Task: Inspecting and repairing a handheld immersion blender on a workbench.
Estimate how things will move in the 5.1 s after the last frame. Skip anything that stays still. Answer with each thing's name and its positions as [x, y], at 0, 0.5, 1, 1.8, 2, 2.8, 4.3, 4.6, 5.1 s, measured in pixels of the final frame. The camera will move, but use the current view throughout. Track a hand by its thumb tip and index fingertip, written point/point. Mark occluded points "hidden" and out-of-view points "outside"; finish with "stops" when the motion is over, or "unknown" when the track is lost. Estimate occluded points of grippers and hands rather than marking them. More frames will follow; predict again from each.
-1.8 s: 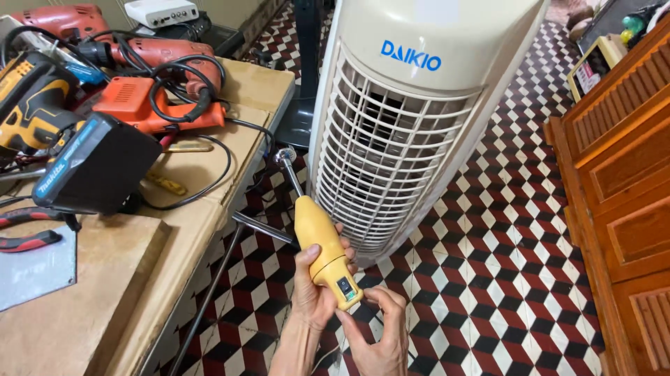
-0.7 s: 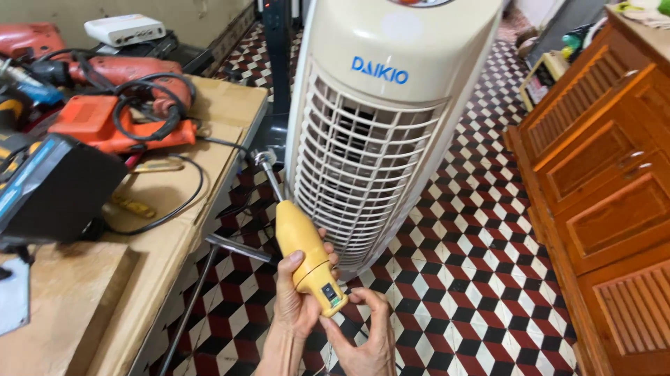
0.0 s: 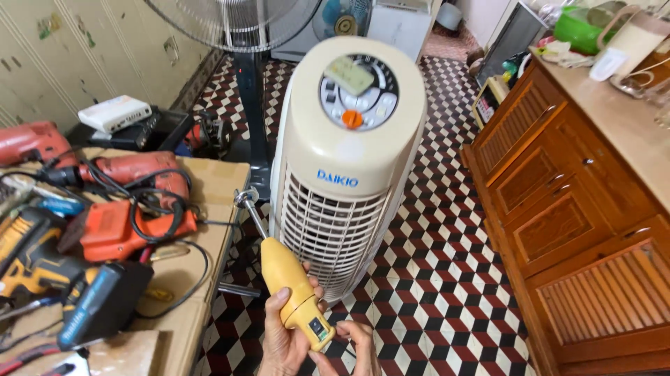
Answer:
yellow immersion blender: [288, 284] [276, 264] [231, 151] [186, 14] [150, 28] outside outside outside outside
left hand: [286, 288]/[305, 267] [269, 267]/[299, 242] [217, 135]/[279, 128] outside/[246, 13] [148, 4]/[224, 47] outside outside/[25, 5] outside/[25, 16] outside/[2, 29]
right hand: [316, 355]/[344, 323] [315, 351]/[347, 319] [286, 308]/[346, 233] [302, 168]/[347, 91] [248, 144]/[287, 92] [89, 68]/[134, 16] outside outside outside/[5, 13]

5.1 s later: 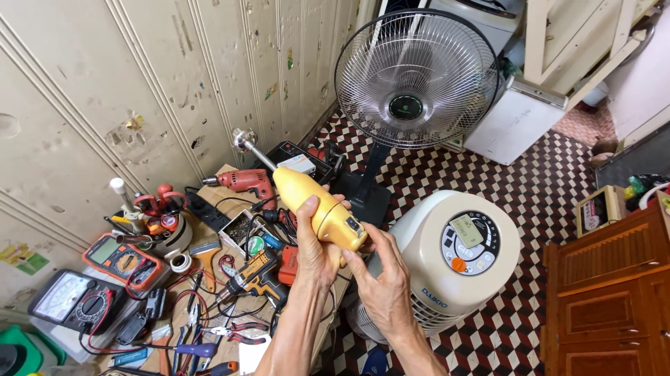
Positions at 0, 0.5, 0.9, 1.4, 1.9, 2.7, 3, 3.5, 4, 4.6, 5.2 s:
yellow immersion blender: [312, 205] [293, 208] [284, 211] [242, 236] [204, 291] outside outside outside outside outside outside
left hand: [312, 199]/[327, 188] [297, 206]/[309, 191] [288, 210]/[303, 202] [251, 234]/[265, 224] [209, 285]/[217, 270] outside outside outside outside outside outside
right hand: [347, 255]/[364, 225] [330, 260]/[344, 229] [321, 262]/[337, 230] [296, 270]/[300, 239] [274, 290]/[267, 261] outside outside/[260, 369] outside outside outside outside

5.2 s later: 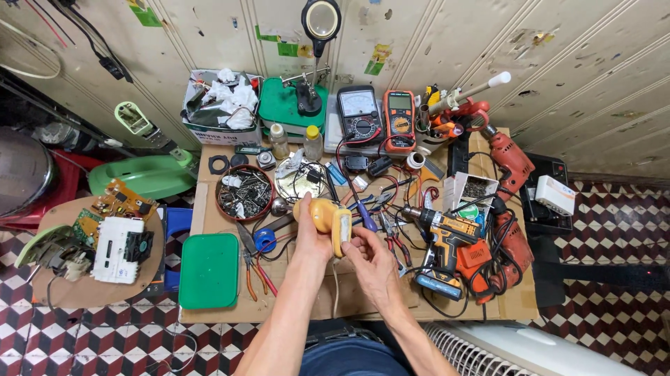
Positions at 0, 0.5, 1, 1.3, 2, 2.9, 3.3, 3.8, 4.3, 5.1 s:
yellow immersion blender: [323, 216] [332, 220] [332, 222] [333, 221] [334, 225] [334, 228] [333, 230] [330, 235] stops
white blender handle cover: [344, 229] [354, 233] [356, 237] [358, 237] [364, 240] [363, 249] [360, 253] [360, 260] stops
left hand: [306, 194]/[328, 201] [316, 199]/[338, 208] [320, 202]/[335, 211] [317, 201]/[337, 211] [331, 209]/[343, 218] [332, 214]/[340, 220] [329, 215]/[340, 222] [324, 222]/[336, 225] stops
right hand: [345, 247]/[349, 231] [343, 248]/[354, 233] [349, 252]/[355, 240] [348, 250]/[359, 238] [350, 246]/[364, 232] [352, 254]/[365, 237] [348, 260]/[366, 237] [345, 268]/[360, 243] [346, 270]/[356, 244] [354, 267]/[362, 242]

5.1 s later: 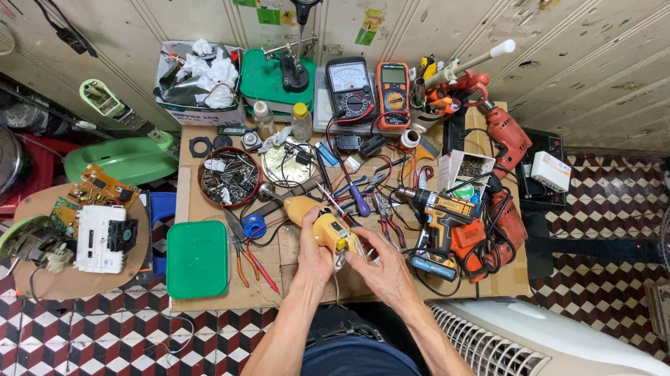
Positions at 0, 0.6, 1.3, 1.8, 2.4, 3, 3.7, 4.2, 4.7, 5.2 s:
yellow immersion blender: [321, 223] [319, 223] [318, 221] [319, 222] [316, 226] [315, 220] [312, 211] [301, 206] stops
white blender handle cover: [357, 248] [367, 255] [378, 246] [372, 254] [362, 259] hidden hidden [336, 258] [336, 258] hidden
left hand: [313, 207]/[328, 210] [311, 207]/[323, 208] [310, 203]/[321, 204] [309, 202]/[320, 204] [306, 204]/[319, 207] [298, 199]/[311, 202] [292, 186]/[317, 194] [282, 178]/[299, 184] stops
right hand: [347, 256]/[355, 229] [377, 242]/[361, 232] [382, 252]/[379, 240] [378, 259]/[374, 251] [368, 269]/[367, 262] [331, 246]/[345, 221] [318, 231]/[336, 200] [329, 230]/[322, 223] [322, 235]/[318, 227] [317, 221]/[325, 200]

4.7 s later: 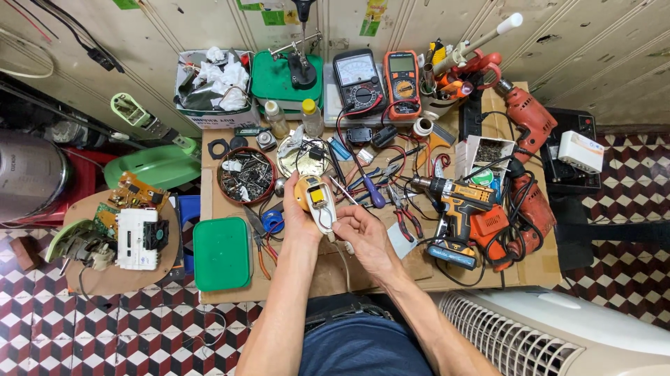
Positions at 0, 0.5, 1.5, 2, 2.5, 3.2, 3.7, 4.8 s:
yellow immersion blender: [314, 197] [311, 195] [313, 192] [310, 194] [307, 192] [297, 191] [298, 193] [340, 214]
left hand: [294, 171]/[315, 176] [292, 170]/[312, 174] [296, 171]/[315, 174] [293, 171]/[313, 174] [290, 169]/[309, 172] [280, 168]/[301, 170] [278, 170]/[303, 172] [337, 203]/[346, 206]
right hand: [335, 225]/[332, 218] [327, 210]/[334, 189] [319, 203]/[331, 194] [327, 210]/[327, 199] [318, 209]/[321, 196] [309, 207]/[308, 194] [308, 210]/[311, 193] [390, 213]/[378, 214]

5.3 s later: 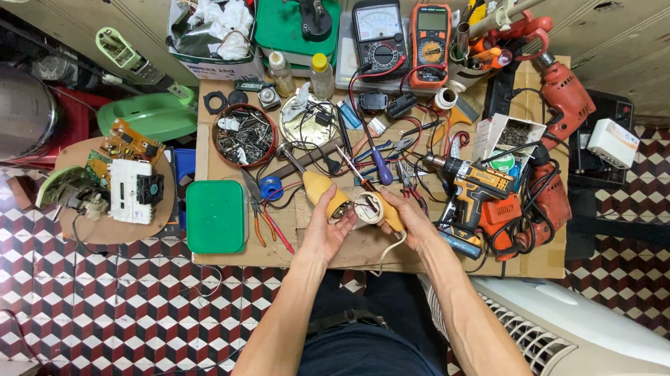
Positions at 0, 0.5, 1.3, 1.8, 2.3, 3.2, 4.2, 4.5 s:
left hand: [333, 189]/[341, 198] [314, 184]/[333, 191] [315, 188]/[334, 196] [314, 198]/[334, 202] [317, 201]/[334, 203] [326, 181]/[341, 188] stops
right hand: [385, 189]/[374, 200] [370, 182]/[358, 189] [370, 187]/[356, 197] [379, 196]/[364, 195] [380, 204]/[367, 196] [381, 193]/[369, 197] [381, 187]/[368, 185] [379, 185]/[368, 186]

